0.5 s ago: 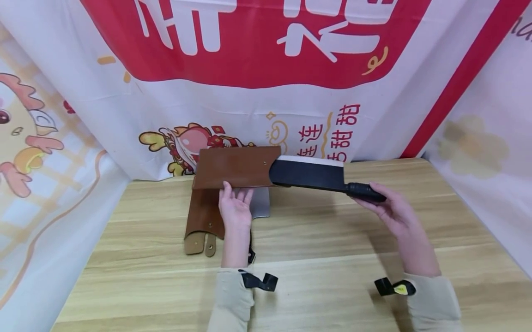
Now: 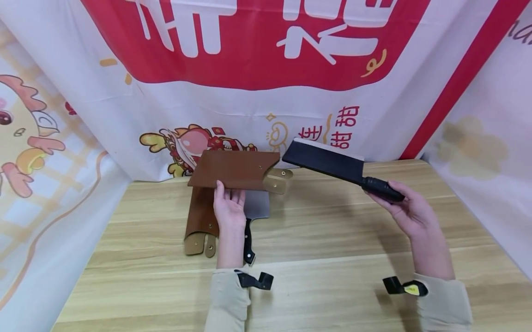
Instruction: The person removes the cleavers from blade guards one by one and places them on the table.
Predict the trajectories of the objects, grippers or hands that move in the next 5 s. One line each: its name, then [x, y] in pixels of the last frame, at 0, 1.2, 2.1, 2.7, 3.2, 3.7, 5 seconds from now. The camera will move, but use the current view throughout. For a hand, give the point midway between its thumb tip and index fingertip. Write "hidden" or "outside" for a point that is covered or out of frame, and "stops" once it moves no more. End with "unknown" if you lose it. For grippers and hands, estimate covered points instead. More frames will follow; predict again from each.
black cleaver: [337, 167] [311, 194] [334, 178] [336, 179] [338, 183] [338, 188] [339, 197]
brown leather blade guard: [232, 170] [255, 173] [277, 179] [291, 188] [299, 198] stops
left hand: [216, 179] [240, 175] [253, 177] [265, 182] [278, 190] [284, 193] [277, 197]
right hand: [382, 183] [333, 217] [347, 204] [345, 202] [344, 204] [342, 206] [339, 216]

